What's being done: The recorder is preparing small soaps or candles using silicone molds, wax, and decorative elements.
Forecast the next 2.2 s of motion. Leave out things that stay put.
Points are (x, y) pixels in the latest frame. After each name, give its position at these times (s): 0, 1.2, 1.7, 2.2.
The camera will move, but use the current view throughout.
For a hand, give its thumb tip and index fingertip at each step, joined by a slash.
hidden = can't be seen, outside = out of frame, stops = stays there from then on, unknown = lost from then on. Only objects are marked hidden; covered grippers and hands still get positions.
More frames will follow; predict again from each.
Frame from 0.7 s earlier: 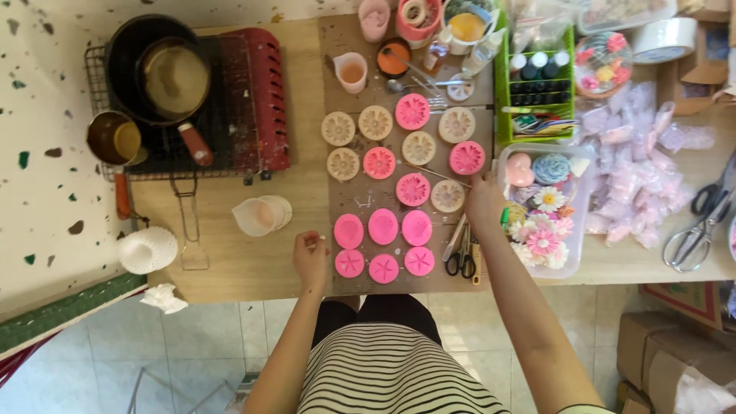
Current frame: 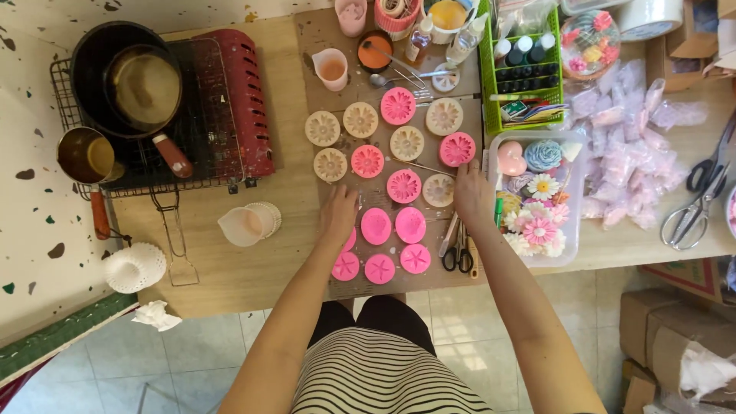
thin metal needle tool: (434, 169) hidden (462, 218) (463, 221)
left hand: (357, 206)/(354, 196) (415, 215)/(416, 210) (398, 191)/(388, 182) (387, 202)/(391, 193)
right hand: (464, 182)/(465, 172) (425, 221)/(423, 218) (462, 240)/(462, 237) (466, 242)/(461, 234)

